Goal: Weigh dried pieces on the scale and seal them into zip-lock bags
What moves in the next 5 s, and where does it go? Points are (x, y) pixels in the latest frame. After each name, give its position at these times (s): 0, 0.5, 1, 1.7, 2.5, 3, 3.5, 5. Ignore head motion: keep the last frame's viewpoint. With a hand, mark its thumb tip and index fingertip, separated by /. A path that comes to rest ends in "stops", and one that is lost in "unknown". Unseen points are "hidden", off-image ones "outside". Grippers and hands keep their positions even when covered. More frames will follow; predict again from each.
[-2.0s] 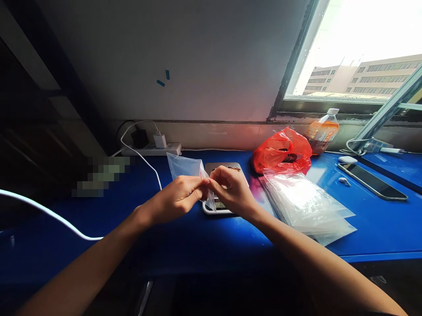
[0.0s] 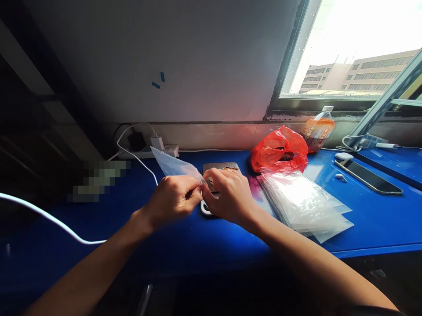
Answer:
clear zip-lock bag: (179, 169) (181, 176) (195, 183) (195, 176) (200, 191) (198, 190) (191, 195) (181, 176)
pale dried peel piece: (217, 172) (217, 172) (217, 172) (217, 172) hidden hidden hidden (179, 196)
left hand: (201, 188)/(197, 200) (199, 198)/(197, 212) (202, 199)/(193, 214) (192, 179)/(186, 195) (210, 207)/(213, 162) (212, 216)/(211, 161) (204, 222)/(212, 163) (193, 185)/(177, 138)
right hand: (203, 186)/(204, 181) (203, 188)/(191, 175) (206, 179)/(198, 177) (196, 196)/(200, 160) (205, 188)/(200, 176) (200, 193)/(202, 176) (197, 211)/(188, 197) (198, 136)/(192, 130)

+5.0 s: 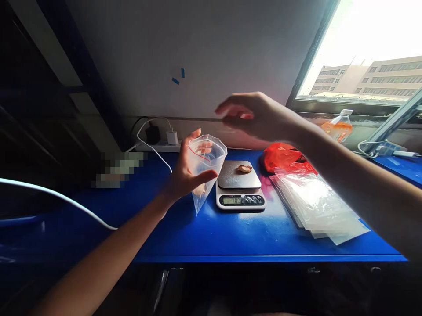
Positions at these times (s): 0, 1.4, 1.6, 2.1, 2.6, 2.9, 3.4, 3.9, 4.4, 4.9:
clear zip-lock bag: (205, 169) (206, 167) (205, 167) (207, 170) (215, 176) (229, 181) (242, 187) (230, 179) (220, 170) (212, 166)
pale dried peel piece: (199, 188) (202, 190) (202, 190) (203, 192) (210, 199) (230, 201) (244, 213) (229, 199) (222, 189) (214, 185)
brown dried peel piece: (244, 169) hidden hidden hidden (220, 194) (240, 196) (254, 202) (241, 194) (234, 185) hidden
left hand: (218, 178)/(201, 132) (221, 177)/(202, 133) (223, 180)/(201, 132) (221, 179)/(201, 132) (209, 152)/(208, 138) (213, 152)/(213, 152) (216, 159)/(213, 162) (212, 154)/(206, 159) (201, 148)/(197, 150) (194, 141)/(187, 146)
right hand: (224, 131)/(216, 126) (256, 132)/(239, 144) (257, 153)/(244, 156) (245, 168)/(235, 168) (243, 161)/(242, 163) (250, 157)/(247, 157) (260, 151)/(261, 143) (249, 163)/(250, 149) (239, 169)/(239, 171) (228, 182)/(231, 172)

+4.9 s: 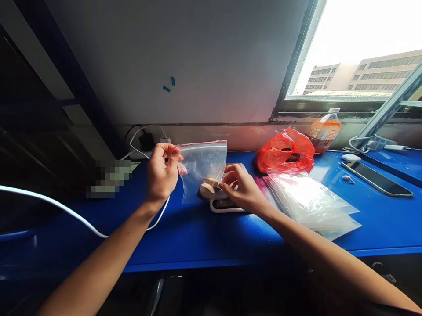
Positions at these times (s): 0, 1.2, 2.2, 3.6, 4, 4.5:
clear zip-lock bag: (203, 170) (214, 158) (214, 168) (203, 183) (199, 176) (200, 174)
pale dried peel piece: (207, 190) (212, 179) (212, 194) (199, 203) (197, 197) (200, 193)
brown dried peel piece: hidden (222, 174) (224, 193) (213, 201) (210, 193) (213, 191)
left hand: (183, 147)/(177, 152) (211, 170)/(204, 164) (217, 175)/(215, 171) (191, 155)/(190, 155) (184, 150)/(183, 150) (180, 148)/(181, 149)
right hand: (220, 185)/(223, 175) (223, 175)/(228, 165) (220, 175)/(221, 177) (219, 181)/(217, 176) (219, 186)/(218, 190) (223, 183)/(225, 185)

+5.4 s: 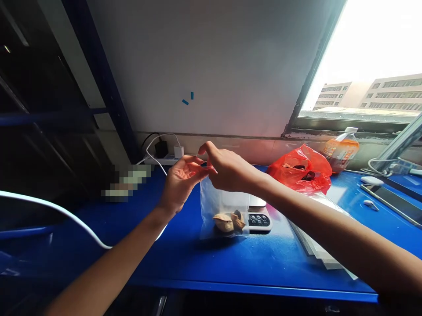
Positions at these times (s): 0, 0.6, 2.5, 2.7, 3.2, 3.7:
clear zip-lock bag: (224, 202) (224, 203) (187, 185) (187, 185) (189, 188) (189, 188)
pale dried peel piece: (223, 223) (222, 224) hidden (193, 196) (196, 200) (196, 200)
left hand: (212, 172)/(203, 162) (212, 171)/(196, 170) (204, 185)/(203, 180) (198, 182)/(196, 174) (200, 184)/(195, 176) (202, 187)/(199, 179)
right hand: (214, 172)/(201, 155) (225, 176)/(211, 161) (312, 170)/(308, 163) unknown

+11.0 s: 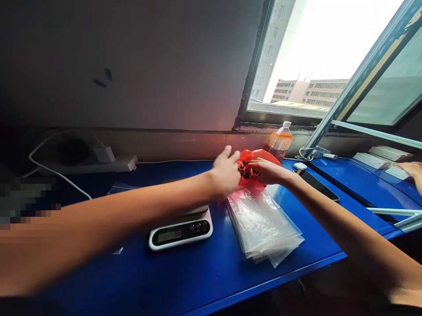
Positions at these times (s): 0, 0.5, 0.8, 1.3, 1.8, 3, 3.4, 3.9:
left hand: (236, 187)/(238, 184) (220, 182)/(226, 182) (213, 181)/(225, 183) (212, 189)/(218, 189) (214, 191)/(219, 189) (212, 176)/(221, 180) (211, 177)/(217, 182) (219, 184)/(224, 183)

